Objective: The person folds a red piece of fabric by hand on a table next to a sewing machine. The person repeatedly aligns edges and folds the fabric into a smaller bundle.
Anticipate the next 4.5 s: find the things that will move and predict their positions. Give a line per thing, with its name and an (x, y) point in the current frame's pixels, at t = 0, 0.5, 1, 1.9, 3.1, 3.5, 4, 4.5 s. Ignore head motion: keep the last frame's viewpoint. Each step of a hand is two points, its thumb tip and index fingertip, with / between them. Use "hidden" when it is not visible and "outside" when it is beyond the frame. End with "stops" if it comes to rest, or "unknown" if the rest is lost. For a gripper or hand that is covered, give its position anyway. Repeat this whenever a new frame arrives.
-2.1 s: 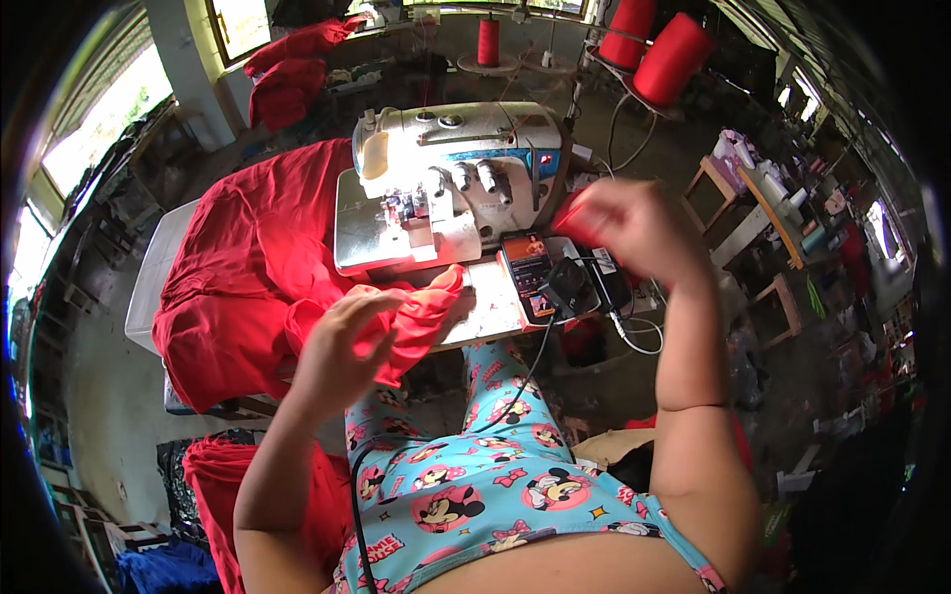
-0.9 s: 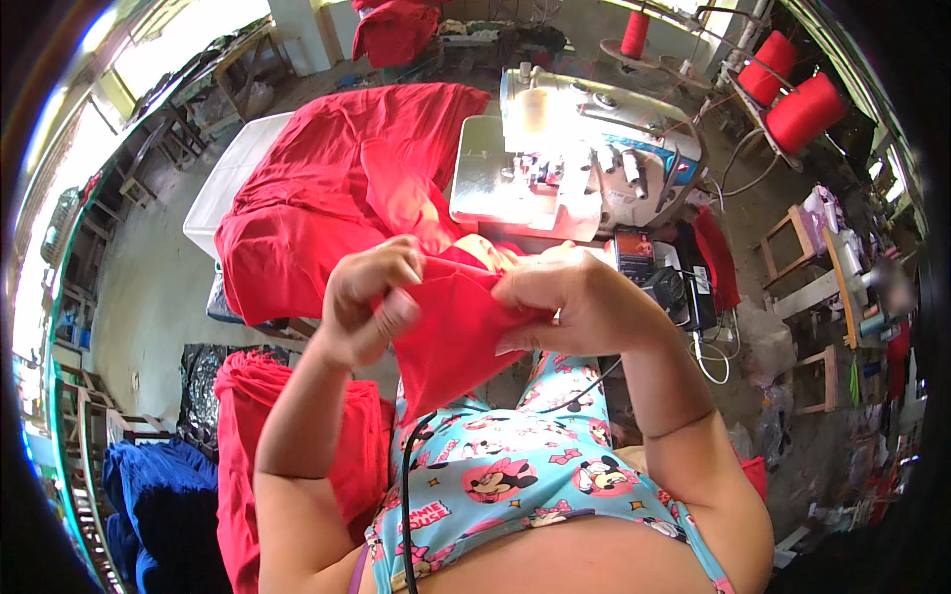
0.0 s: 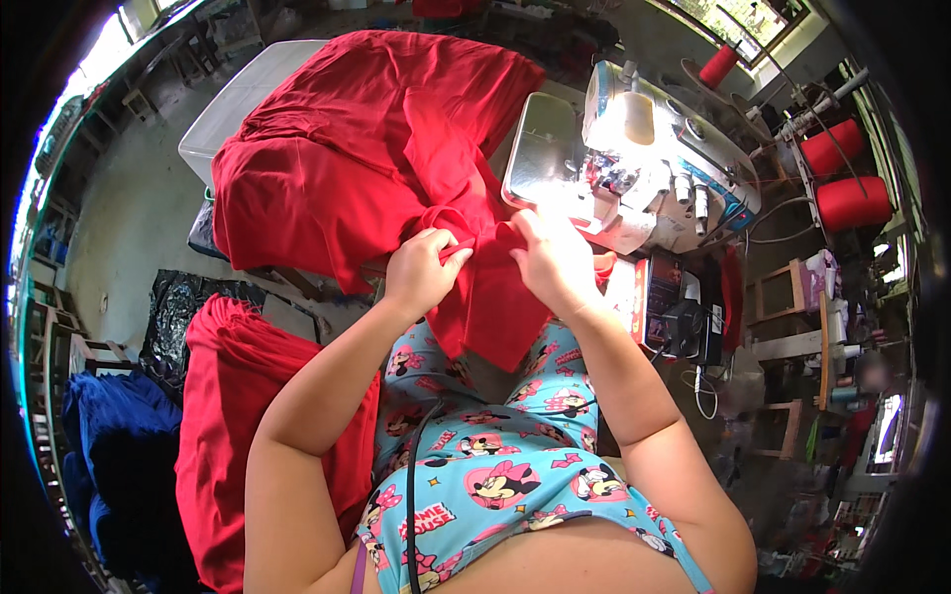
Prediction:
red fabric sleeve piece: (498, 304) (497, 308) (496, 309) (474, 309) (460, 300) (482, 205) (509, 236) (520, 224)
red shirt: (453, 186) (455, 184) (456, 185) (451, 169) (461, 156) (453, 248) (476, 224) (480, 227)
left hand: (467, 254)/(450, 251) (471, 254)/(455, 250) (472, 251)/(461, 247) (407, 273)/(409, 265) (399, 224)/(395, 238) (540, 142)/(528, 138) (549, 169)/(539, 157) (555, 167)/(548, 150)
right hand: (515, 246)/(521, 234) (484, 245)/(497, 231) (488, 250)/(497, 243) (455, 251)/(446, 236) (447, 228)/(454, 214) (532, 171)/(536, 172) (569, 201)/(570, 214) (579, 208)/(576, 208)

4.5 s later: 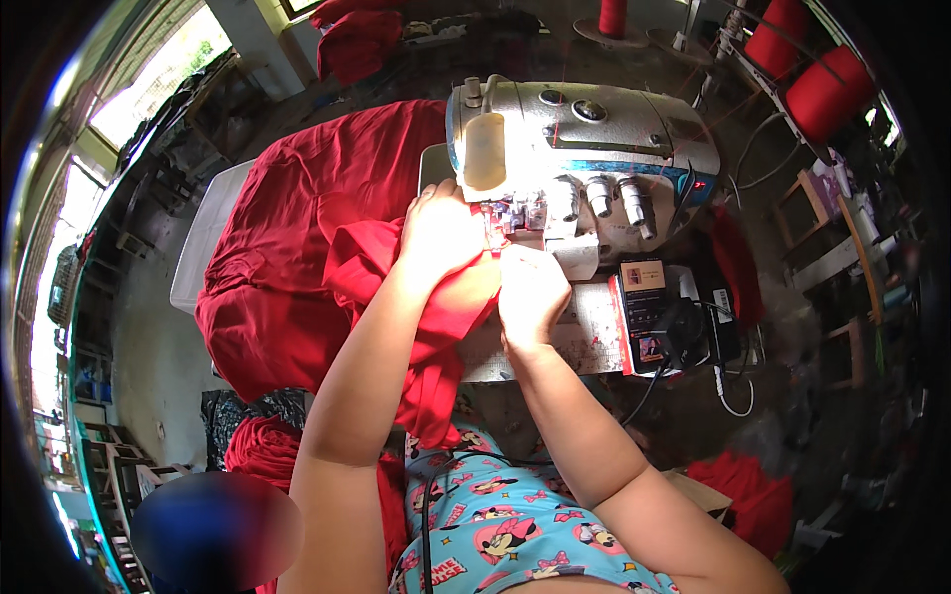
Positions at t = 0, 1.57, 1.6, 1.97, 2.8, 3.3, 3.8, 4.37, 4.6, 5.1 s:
red fabric sleeve piece: (461, 294) (448, 247) (449, 244) (476, 240) (443, 254) (441, 251) (457, 245) (440, 179) stops
red shirt: (423, 312) (378, 290) (377, 291) (374, 291) (391, 281) (387, 274) (410, 286) (365, 332) (369, 341) (380, 344)
left hand: (476, 217)/(465, 201) (480, 265)/(481, 248) (475, 266)/(478, 249) (464, 249)/(476, 242) (432, 311)/(428, 286) (467, 337)/(467, 319) (452, 214)/(471, 208) (457, 264)/(386, 223) (424, 262)/(429, 225) (422, 235)/(430, 213)
right hand: (512, 253)/(511, 253) (496, 262)/(487, 246) (501, 258)/(491, 241) (507, 243)/(495, 224) (521, 308)/(508, 288) (526, 276)/(507, 257) (499, 243)/(486, 225) (446, 257)/(445, 228) (466, 253)/(469, 214) (462, 248)/(462, 209)

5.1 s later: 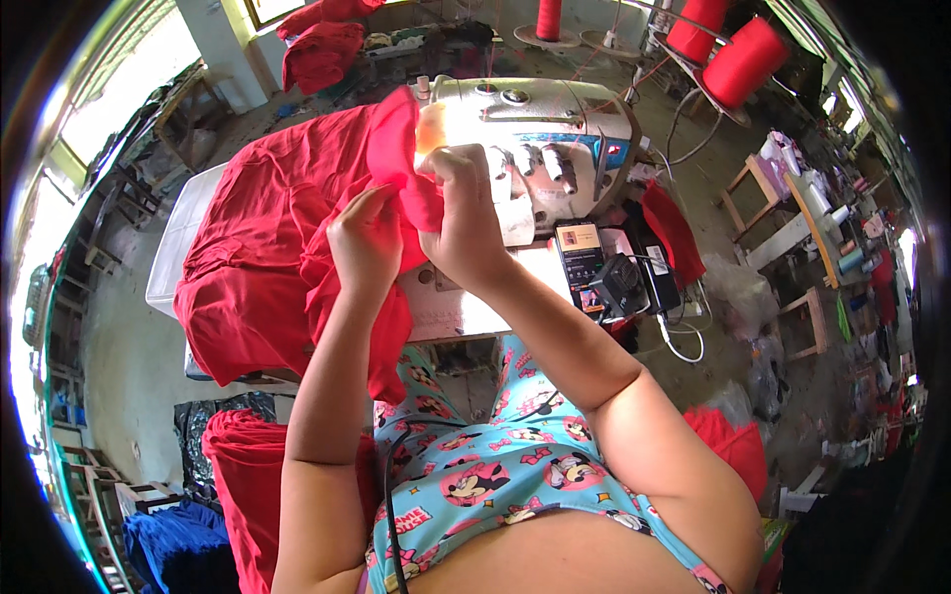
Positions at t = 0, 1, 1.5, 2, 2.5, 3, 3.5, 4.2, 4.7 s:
red shirt: (349, 290) (373, 320) (387, 303) (394, 298) (398, 300) (394, 310) (389, 328) (373, 245) (352, 249)
left hand: (384, 203)/(390, 184) (400, 299)/(386, 286) (403, 290)/(404, 264) (421, 275)/(423, 251) (415, 261)/(392, 235) (408, 266)/(393, 238) (429, 267)/(417, 256) (417, 330)/(398, 328) (428, 269)/(415, 267)
right hand: (415, 203)/(415, 167) (433, 271)/(421, 265) (424, 287)/(457, 283) (463, 277)/(453, 243) (474, 263)/(479, 253) (479, 271)/(480, 258) (462, 251)/(465, 230) (380, 296)/(366, 282) (462, 257)/(448, 246)

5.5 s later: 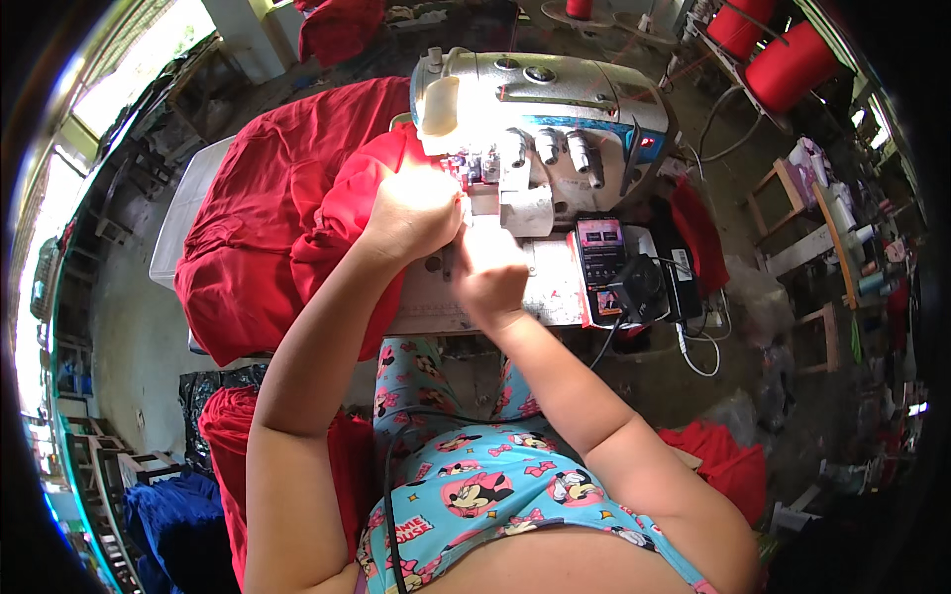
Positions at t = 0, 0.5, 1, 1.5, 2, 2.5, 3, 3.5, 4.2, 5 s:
red shirt: (354, 223) (365, 247) (393, 235) (388, 254) (396, 269) (375, 235) (357, 292) (365, 282) (366, 234) (369, 257)
left hand: (452, 211)/(445, 210) (463, 246)/(461, 223) (408, 303)/(409, 283) (373, 191)/(392, 185) (391, 295)/(389, 285) (390, 304)/(390, 298) (385, 270)/(369, 256) (396, 227)/(386, 224) (452, 287)/(451, 281) (424, 206)/(421, 178)
right hand: (463, 249)/(458, 240) (415, 313)/(421, 281) (471, 283)/(467, 269) (482, 282)/(468, 269) (451, 319)/(450, 316) (423, 275)/(424, 262) (413, 245)/(411, 236) (445, 226)/(455, 187) (471, 273)/(460, 246) (455, 206)/(441, 189)

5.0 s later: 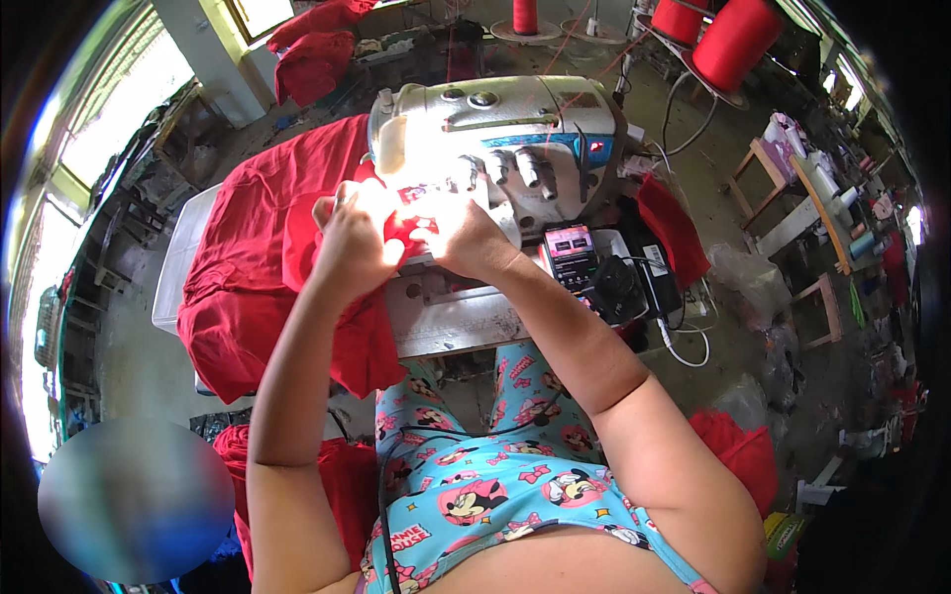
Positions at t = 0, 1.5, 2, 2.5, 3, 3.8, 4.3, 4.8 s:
red shirt: (349, 290) (358, 300) (395, 316) (308, 344) (350, 332) (197, 318) (190, 385) (137, 505)
left hand: (394, 238)/(387, 213) (389, 220)/(406, 202) (461, 261)/(464, 253) (272, 255)/(267, 247) (363, 407)/(375, 421) unknown
right hand: (421, 235)/(407, 221) (399, 280)/(395, 275) (372, 394)/(353, 376) (323, 271)/(331, 267) (266, 134)/(286, 114) outside unknown

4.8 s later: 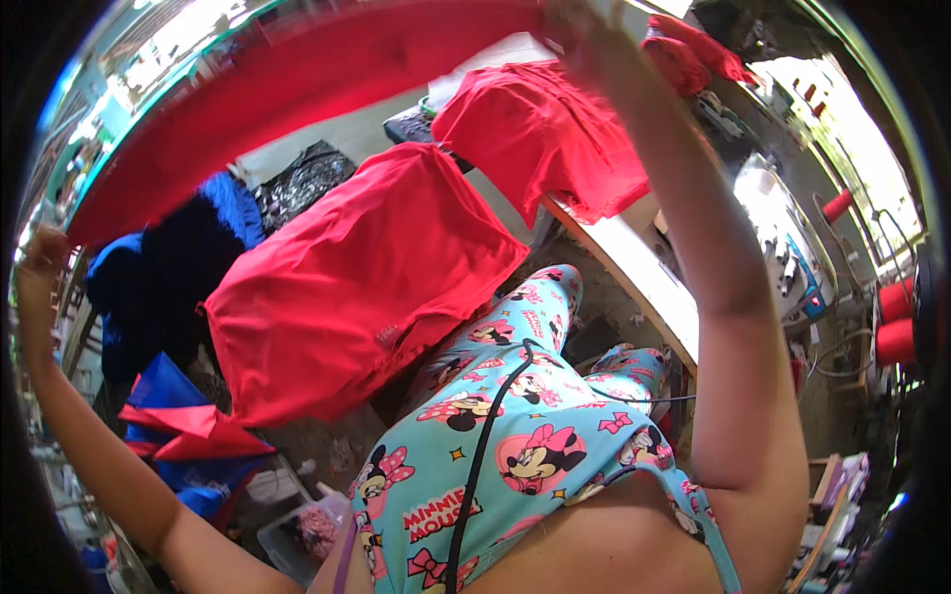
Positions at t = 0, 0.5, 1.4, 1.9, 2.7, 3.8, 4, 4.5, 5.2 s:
red shirt: (297, 82) (383, 261) (409, 208) stops
red shirt: (535, 134) (535, 134) (602, 126) (613, 128) (623, 187) (622, 177) (626, 179) (623, 183) (639, 202)
red fabric sleeve piece: hidden hidden hidden hidden hidden (774, 394) (779, 406) (774, 440) (785, 475)
left hand: (64, 248)/(68, 240) (285, 292)/(276, 283) (603, 123)/(599, 127) (619, 195)/(619, 187) (628, 155)/(637, 155) (603, 204)/(620, 184) (608, 205)/(625, 185) (604, 203)/(622, 185) (617, 197)/(631, 187)
right hand: (547, 36)/(539, 9) (535, 271)/(522, 258) (656, 126)/(647, 120) (587, 268)/(578, 264) (660, 211)/(661, 198) (772, 376)/(779, 383) (795, 389)/(791, 394) (804, 419)/(802, 419) (795, 483)/(792, 488)

